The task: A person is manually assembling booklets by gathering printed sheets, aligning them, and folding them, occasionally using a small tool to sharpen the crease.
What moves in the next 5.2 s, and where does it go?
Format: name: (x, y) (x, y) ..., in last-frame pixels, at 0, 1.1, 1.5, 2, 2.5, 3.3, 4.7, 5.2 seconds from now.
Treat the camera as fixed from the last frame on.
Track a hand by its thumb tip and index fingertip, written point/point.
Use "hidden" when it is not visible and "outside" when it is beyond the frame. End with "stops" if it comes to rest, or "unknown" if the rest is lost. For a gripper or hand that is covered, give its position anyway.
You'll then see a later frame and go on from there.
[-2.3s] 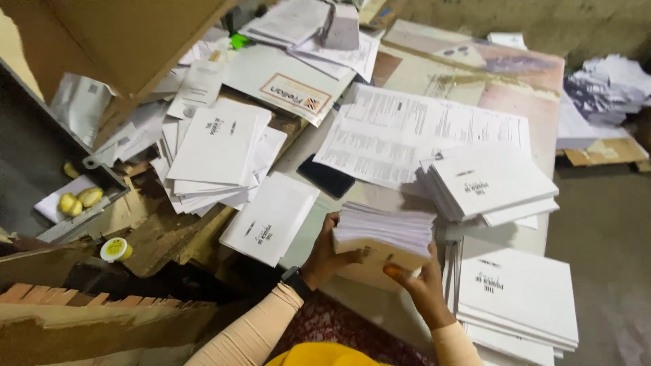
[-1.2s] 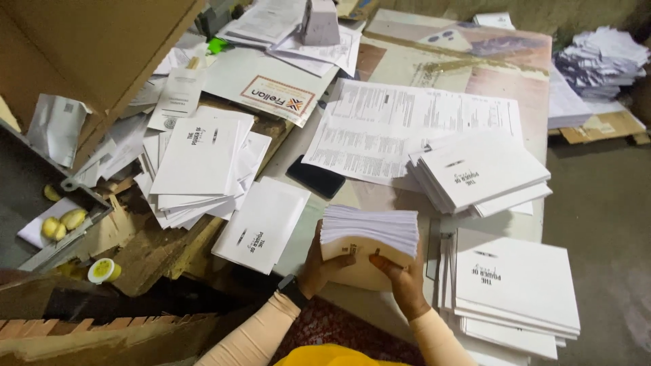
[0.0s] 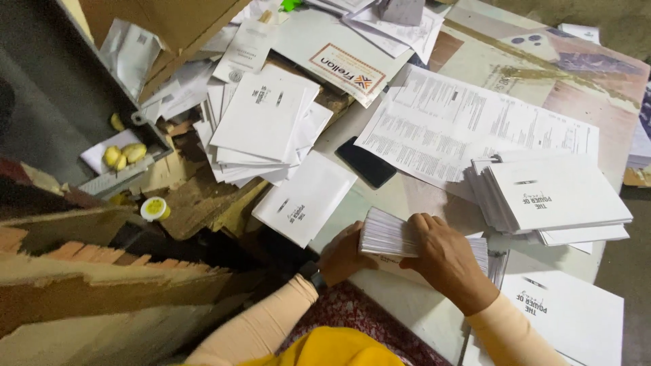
thick stack of folded booklets: (407, 242) (423, 238) (406, 223) (429, 109) (420, 110) (422, 117) stops
left hand: (386, 266)/(376, 235) (405, 242)/(390, 209) (403, 202)/(404, 199) (373, 235)/(359, 204) (376, 235)/(363, 205) (378, 235)/(367, 209) (499, 269)/(508, 261) (563, 239)/(551, 209)
right hand: (402, 270)/(415, 235) (415, 258)/(416, 249) (418, 225)/(422, 216) (435, 101)/(435, 106) (427, 99)/(429, 102) (423, 165)/(440, 152) outside unknown

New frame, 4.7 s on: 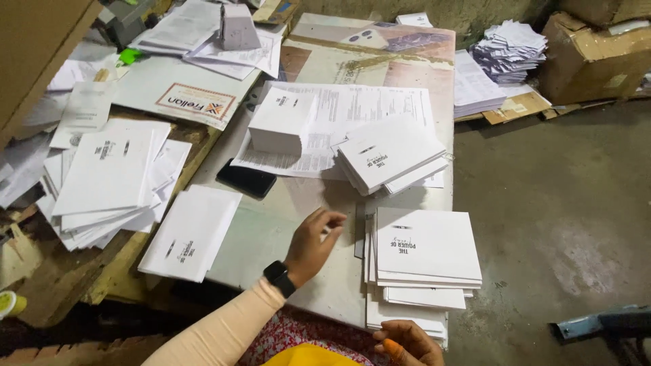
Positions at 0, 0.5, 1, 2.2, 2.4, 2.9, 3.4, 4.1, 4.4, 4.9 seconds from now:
bundle of white title sheets: (391, 150) (394, 146) (398, 135) (383, 152) stops
left hand: (342, 226)/(346, 217) (404, 184)/(387, 164) (369, 155)/(380, 150) (257, 264)/(263, 259) (254, 266)/(260, 262) (257, 270)/(259, 260) (263, 269)/(263, 256) (264, 269)/(262, 261) (263, 267)/(258, 258) (268, 259)/(268, 255)

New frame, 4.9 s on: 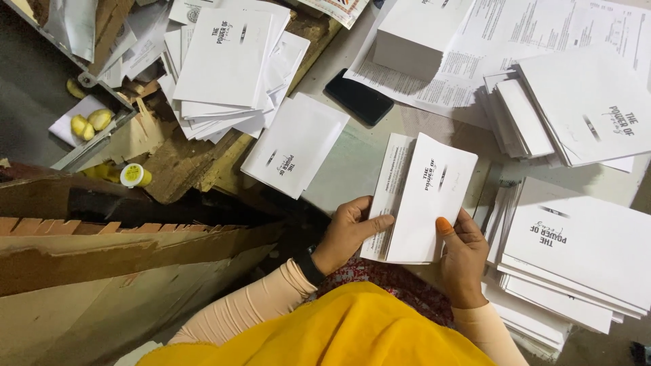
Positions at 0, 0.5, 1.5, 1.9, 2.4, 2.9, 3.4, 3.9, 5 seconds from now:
folded title sheet: (432, 199) (433, 200) (432, 190) (432, 200) (472, 213) (452, 216) stops
folded text sheet with parachute illustration: hidden hidden hidden (399, 192) (370, 186) (370, 186) (368, 185) (373, 180) (370, 171)
bundle of folded text sheets: (391, 188) (389, 189) (385, 188) (371, 185) (333, 156) (330, 169) stops
left hand: (399, 214)/(397, 207) (395, 215)/(396, 209) (382, 221)/(380, 218) (371, 208)/(372, 193) (343, 201)/(349, 185) (354, 232)/(361, 202) (349, 215)/(358, 201) (329, 205)/(344, 190) (333, 203)/(316, 194)
right hand: (439, 216)/(450, 198) (442, 216)/(451, 199) (415, 219)/(418, 202) (435, 221)/(439, 199) (511, 230)/(499, 213) (475, 237)/(486, 224) (474, 177)/(482, 175) (475, 165)/(479, 164) (358, 220)/(336, 198)

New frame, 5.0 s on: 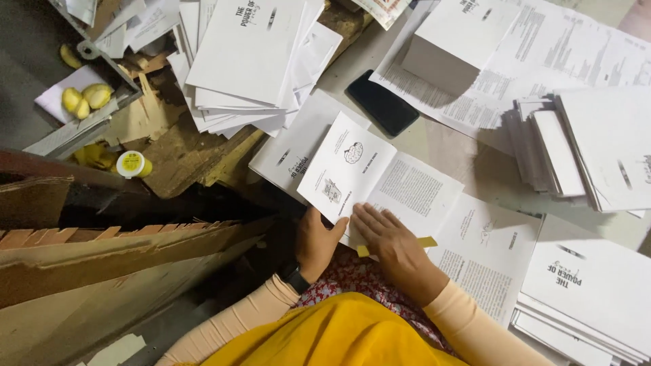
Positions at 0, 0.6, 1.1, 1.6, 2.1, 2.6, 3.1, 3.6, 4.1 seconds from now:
folded text sheet with parachute illustration: (392, 188) (386, 189) (407, 207) (409, 207) (415, 204) (415, 204) (408, 199) (397, 196) (401, 186)
flat yellow creasing tool: (399, 246) (391, 255) (453, 251) (443, 222) (443, 223) (442, 224) (440, 221) (394, 221) (367, 213)
left hand: (349, 217)/(331, 205) (346, 222)/(332, 213) (358, 231)/(370, 215) (361, 243)/(380, 218) (370, 234)/(386, 214) (370, 232)/(387, 217) (379, 243)/(387, 232) (374, 250)/(389, 231) (377, 247)/(373, 248)
right hand: (373, 238)/(353, 212) (366, 248)/(346, 222) (431, 222)/(428, 236) (405, 238)/(438, 219) (402, 234)/(431, 222) (401, 233)/(429, 223) (407, 237)/(432, 229) (400, 226)/(398, 206) (377, 207)/(363, 195)

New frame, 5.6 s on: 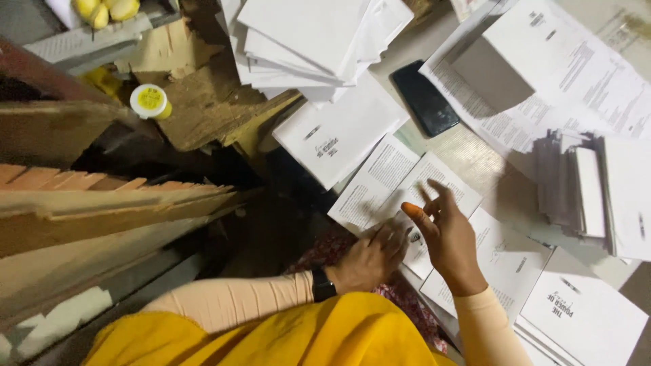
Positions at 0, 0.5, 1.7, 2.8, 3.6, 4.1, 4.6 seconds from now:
folded text sheet with parachute illustration: (432, 198) (437, 192) (436, 209) (435, 218) (512, 282) (500, 266) (500, 266)
bundle of folded text sheets: (374, 183) (374, 183) (374, 183) (374, 183) (374, 183) (401, 201) (393, 192)
flat yellow creasing tool: (432, 216) (392, 203) (387, 219) (524, 338) (530, 350) (466, 271) (403, 218)
left hand: (397, 261)/(409, 238) (390, 247)/(391, 240) (401, 187)/(408, 192) (390, 219)/(393, 194) (528, 357)/(519, 309) (376, 241)/(384, 227) (341, 217)/(340, 196)
right hand: (409, 205)/(423, 184) (403, 208)/(401, 204) (388, 232)/(382, 226) (520, 352)/(526, 344) (528, 362)/(526, 350) (462, 287)/(463, 274) (395, 230)/(395, 225)

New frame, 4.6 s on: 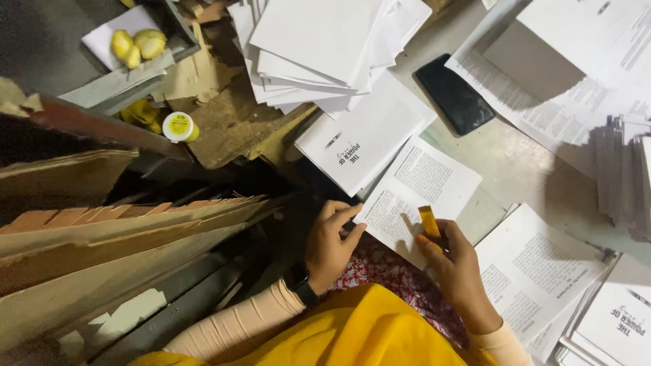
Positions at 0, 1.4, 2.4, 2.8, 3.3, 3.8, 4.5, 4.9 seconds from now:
folded title sheet: (556, 336) (556, 336) (556, 336) (556, 336) (556, 336) (556, 336) (516, 258) (466, 232)
folded text sheet with parachute illustration: (534, 269) (534, 269) (534, 269) (534, 269) (534, 269) (534, 269) (477, 244) hidden
bundle of folded text sheets: (419, 198) (423, 204) (426, 202) (425, 206) (438, 202) (434, 208) (417, 222) (408, 210)
flat yellow creasing tool: (430, 226) (478, 238) (473, 235) (472, 234) (473, 232) outside (518, 344) (539, 282)
left hand: (363, 226)/(362, 204) (368, 226)/(369, 208) (413, 272)/(425, 254) (367, 227)/(367, 213) (428, 253)/(407, 206) (428, 204)/(411, 209) (439, 229)/(428, 213) (428, 232)/(432, 215)
right hand: (421, 238)/(422, 233) (435, 239)/(452, 238) (438, 235)/(451, 239) (440, 237)/(451, 239) (451, 239)/(464, 217) outside (492, 325)/(512, 308) (499, 283)/(523, 268)

